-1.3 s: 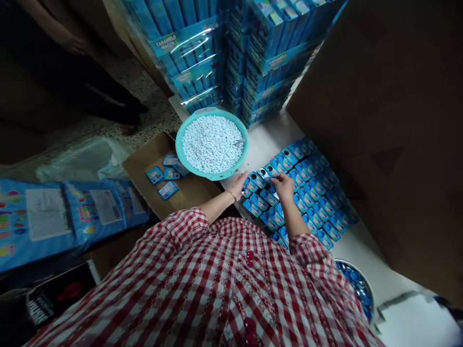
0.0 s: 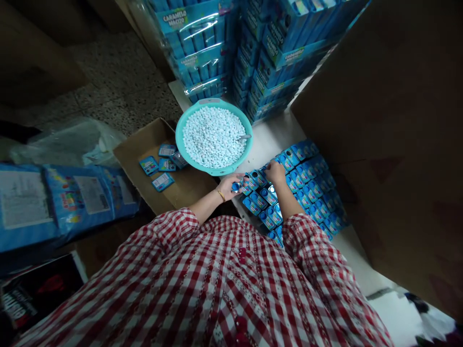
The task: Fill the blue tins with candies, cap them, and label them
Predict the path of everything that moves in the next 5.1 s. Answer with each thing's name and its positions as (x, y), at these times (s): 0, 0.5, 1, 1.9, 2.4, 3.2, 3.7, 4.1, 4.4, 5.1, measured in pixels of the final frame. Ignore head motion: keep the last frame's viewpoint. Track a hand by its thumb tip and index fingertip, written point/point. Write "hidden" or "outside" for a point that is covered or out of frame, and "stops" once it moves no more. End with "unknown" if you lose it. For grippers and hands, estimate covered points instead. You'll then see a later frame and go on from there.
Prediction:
handful of blue caps: (236, 186) (238, 185) (242, 196) (235, 190) (231, 189) (223, 191) (224, 197) (221, 195) (219, 195) (245, 207)
left hand: (242, 180)/(244, 175) (246, 176)/(246, 175) (252, 181)/(253, 188) (244, 176)/(245, 181) (236, 175)/(240, 180) (229, 188)/(232, 181) (231, 194)/(235, 187) (227, 190)/(228, 185) (224, 190)/(225, 185) (298, 246)/(299, 258)
right hand: (264, 170)/(267, 168) (252, 175)/(249, 169) (245, 192)/(248, 189) (258, 173)/(258, 172) (246, 176)/(246, 172) (246, 176)/(251, 169) (236, 190)/(231, 189) (242, 181)/(242, 177) (240, 180)/(241, 172) (286, 264)/(287, 249)

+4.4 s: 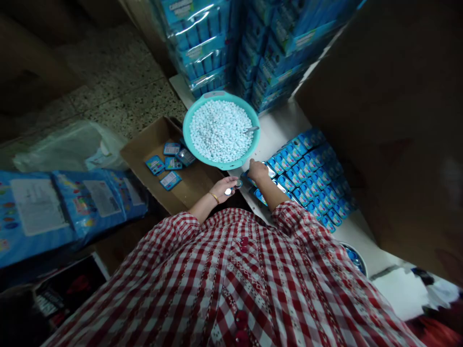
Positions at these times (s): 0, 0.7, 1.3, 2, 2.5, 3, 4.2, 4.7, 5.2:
handful of blue caps: (231, 189) (259, 199) (283, 208) (268, 183) (268, 183) (265, 177) (258, 171) (263, 171) (262, 168)
left hand: (237, 184)/(237, 179) (312, 233)/(314, 243) (289, 202)/(291, 204) (273, 178)/(274, 179) (274, 177)/(275, 178) (271, 170)/(270, 172) (265, 163)/(263, 166) (269, 167)/(267, 168) (266, 160)/(269, 163)
right hand: (249, 173)/(250, 165) (302, 249)/(301, 236) (314, 180)/(310, 176) (303, 162)/(298, 155) (304, 163)/(300, 162) (296, 140)/(296, 136) (320, 138)/(315, 131) (294, 146)/(296, 141) (293, 146)/(292, 142)

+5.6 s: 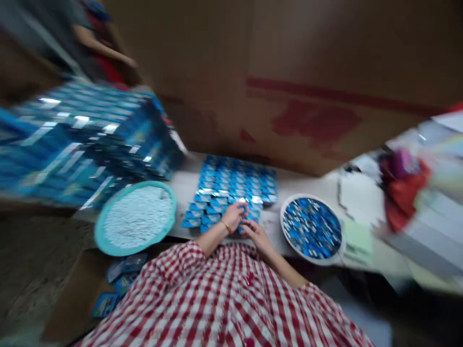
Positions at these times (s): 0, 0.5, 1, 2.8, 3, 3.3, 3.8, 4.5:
metal bowl of blue caps: (313, 228) (313, 228) (315, 239) hidden hidden hidden hidden hidden
sheet of white labels with holographic borders: (433, 236) (433, 236) (433, 236) (433, 236) (433, 236) (433, 236) (432, 243) outside
left hand: (246, 212)/(247, 208) (313, 225)/(309, 218) (300, 255)/(297, 250) (318, 258)/(322, 252) (318, 258)/(318, 251) (319, 257)/(319, 252) (397, 271)/(390, 265) outside
right hand: (242, 230)/(240, 226) (326, 274)/(318, 272) (308, 272)/(311, 267) unknown

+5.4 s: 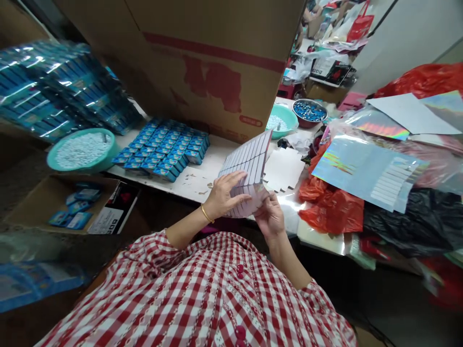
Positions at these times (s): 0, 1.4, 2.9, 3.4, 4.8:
sheet of white labels with holographic borders: (246, 173) (192, 190) hidden hidden hidden
small label sticker: hidden hidden (125, 161) (109, 160) (116, 159)
left hand: (251, 198)/(249, 175) (195, 170)/(194, 179) (106, 158)/(123, 161) (105, 159)/(107, 159) (108, 165)/(111, 163)
right hand: (266, 200)/(268, 198) (205, 182)/(196, 177) (132, 155)/(140, 157) (113, 156)/(120, 158) (122, 161)/(122, 160)

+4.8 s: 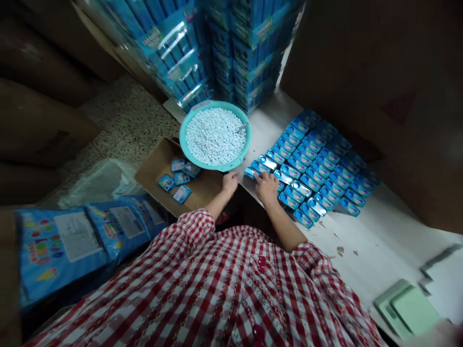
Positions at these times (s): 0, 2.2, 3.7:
teal basket of white candies: (216, 135) (243, 227) (368, 307)
left hand: (238, 175)/(240, 171) (202, 215)/(207, 206) (336, 251)/(334, 243)
right hand: (259, 182)/(254, 174) (287, 247)/(288, 228) outside/(388, 339)

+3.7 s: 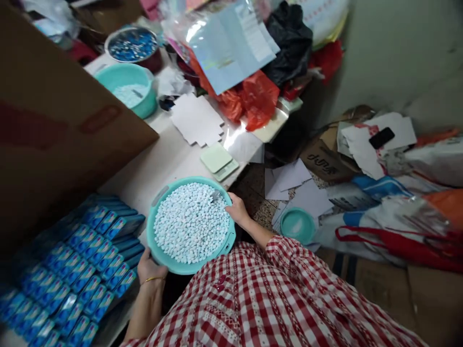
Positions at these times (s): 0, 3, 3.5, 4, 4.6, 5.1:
teal basket of white candies: (191, 224) (275, 177) stops
white-backed label grid sheet: (289, 177) (289, 177) (290, 172) (246, 175) (252, 172) (262, 185)
left hand: (154, 246)/(157, 236) (256, 201)/(253, 200) (263, 198)/(257, 195) (250, 179)/(248, 180) (259, 170)/(256, 169) (251, 197)/(249, 197)

